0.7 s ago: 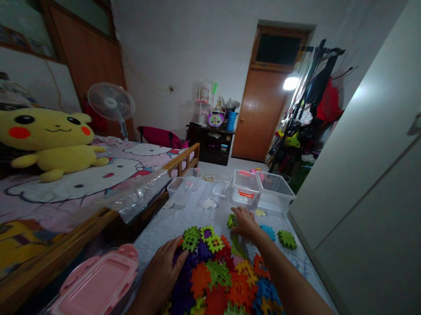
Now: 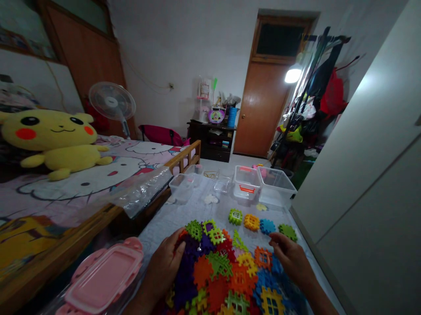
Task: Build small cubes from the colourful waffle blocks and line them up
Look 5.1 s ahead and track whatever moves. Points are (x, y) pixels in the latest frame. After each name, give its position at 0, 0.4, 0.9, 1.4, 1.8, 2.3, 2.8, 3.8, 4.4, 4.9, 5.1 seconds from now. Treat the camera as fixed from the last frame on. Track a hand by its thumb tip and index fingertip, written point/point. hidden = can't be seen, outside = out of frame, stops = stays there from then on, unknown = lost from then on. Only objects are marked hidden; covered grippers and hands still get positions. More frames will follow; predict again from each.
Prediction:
lime green window waffle block: (216, 235) (216, 235) (216, 235) (216, 235) (216, 235) (216, 235) (215, 235) hidden (233, 214) stops
orange window waffle block: (182, 234) (184, 234) (189, 233) (193, 232) stops
left hand: (184, 241)/(187, 229) (184, 238)/(187, 229) (184, 238)/(184, 227) (190, 244)/(195, 234) (188, 241)/(190, 229) stops
right hand: (272, 243)/(267, 238) (275, 244)/(272, 243) (279, 246)/(276, 244) (276, 247)/(273, 248) (275, 248)/(271, 249) (262, 242)/(258, 243) (220, 245)/(214, 231) (211, 234)/(210, 222) (236, 220)/(237, 211) (236, 224)/(233, 210) (239, 223)/(239, 203)

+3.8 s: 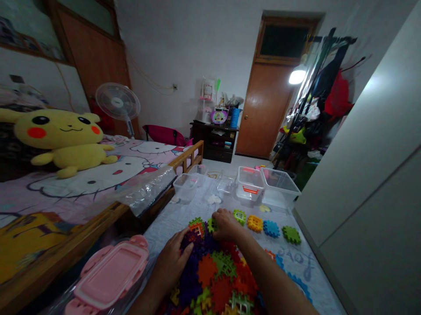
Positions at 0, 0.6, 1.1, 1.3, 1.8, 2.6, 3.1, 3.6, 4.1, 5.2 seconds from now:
green lattice waffle block: (224, 263) (224, 263) (224, 263) (224, 263) (224, 263) (223, 262) (218, 259) (248, 255) (251, 259) (245, 252)
left hand: (191, 241)/(191, 228) (191, 242)/(191, 229) (191, 242)/(192, 230) (192, 242)/(191, 229) (192, 244)/(191, 230) (197, 249)/(201, 238) (199, 252)/(203, 243) (200, 253)/(204, 245) (194, 245)/(196, 238) (193, 245)/(196, 237)
right hand: (214, 234)/(214, 222) (239, 220)/(240, 211) (239, 225)/(237, 211) (242, 223)/(242, 203) (262, 288)/(255, 261) (231, 269)/(226, 256) (227, 259)/(220, 244) (249, 265)/(246, 261) (270, 276)/(254, 242) (250, 267)/(246, 240)

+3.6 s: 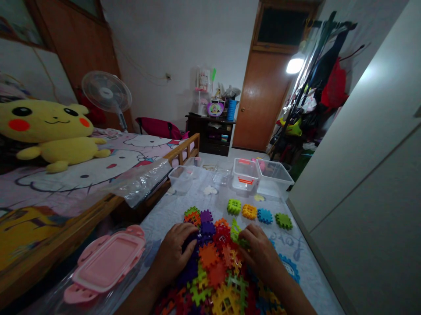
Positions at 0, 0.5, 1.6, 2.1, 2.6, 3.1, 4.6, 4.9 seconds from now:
green lattice waffle block: (241, 240) (244, 243) (239, 237) (235, 239) (278, 230) (281, 235) (286, 218) (286, 218)
left hand: (195, 239)/(200, 232) (190, 232)/(192, 226) (189, 232)/(191, 225) stops
right hand: (243, 248)/(239, 245) (262, 257)/(247, 229) (243, 251)/(240, 226) (235, 253)/(233, 233) (277, 239)/(275, 220) (281, 245)/(277, 227) (278, 255)/(269, 238) (266, 254)/(257, 235)

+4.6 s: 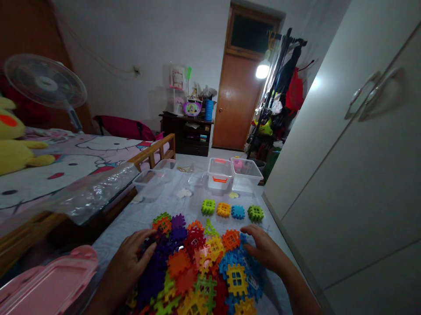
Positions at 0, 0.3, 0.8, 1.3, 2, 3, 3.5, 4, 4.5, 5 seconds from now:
orange window waffle block: (231, 240) (229, 240) (227, 240) (229, 239) (227, 238) (226, 236) (225, 235) (200, 212) (186, 206) (186, 207)
right hand: (247, 247)/(240, 233) (237, 249)/(230, 232) (234, 240)/(229, 230) (241, 252)/(231, 241) (236, 247)/(224, 230) (231, 242)/(222, 233) (228, 242)/(225, 237) (199, 221)/(201, 209) (187, 210)/(189, 204) (186, 215)/(187, 205)

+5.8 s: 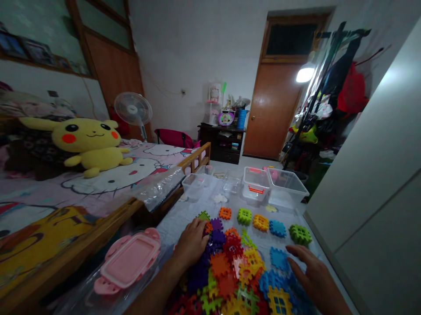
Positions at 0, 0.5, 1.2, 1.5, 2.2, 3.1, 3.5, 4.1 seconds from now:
left hand: (207, 235)/(210, 224) (200, 228)/(202, 229) (204, 231)/(204, 225) (203, 231)/(202, 225) stops
right hand: (289, 258)/(284, 250) (293, 259)/(291, 257) (290, 264)/(285, 260) (292, 265)/(286, 260) (293, 269)/(288, 264) (293, 265)/(288, 264) (294, 268)/(288, 264) (299, 310)/(286, 288)

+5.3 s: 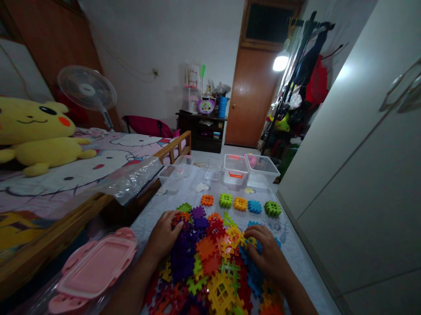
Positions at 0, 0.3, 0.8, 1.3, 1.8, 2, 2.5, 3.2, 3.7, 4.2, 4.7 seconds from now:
yellow window waffle block: (251, 242) (250, 243) (248, 243) (248, 243) (248, 243) (248, 240) (247, 239) (239, 201) (239, 201) (237, 200) (240, 201)
yellow arched-window waffle block: (222, 290) (222, 290) (213, 265) (254, 228) (251, 241) hidden hidden hidden hidden hidden hidden
right hand: (251, 244)/(244, 239) (242, 282)/(231, 253) (221, 281)/(210, 254) (257, 228)/(256, 229) (250, 251)/(249, 244) (249, 246)/(248, 238) (248, 247)/(243, 232) (239, 207)/(238, 193) (239, 209)/(236, 191) (238, 209)/(234, 190) (271, 225)/(268, 225)

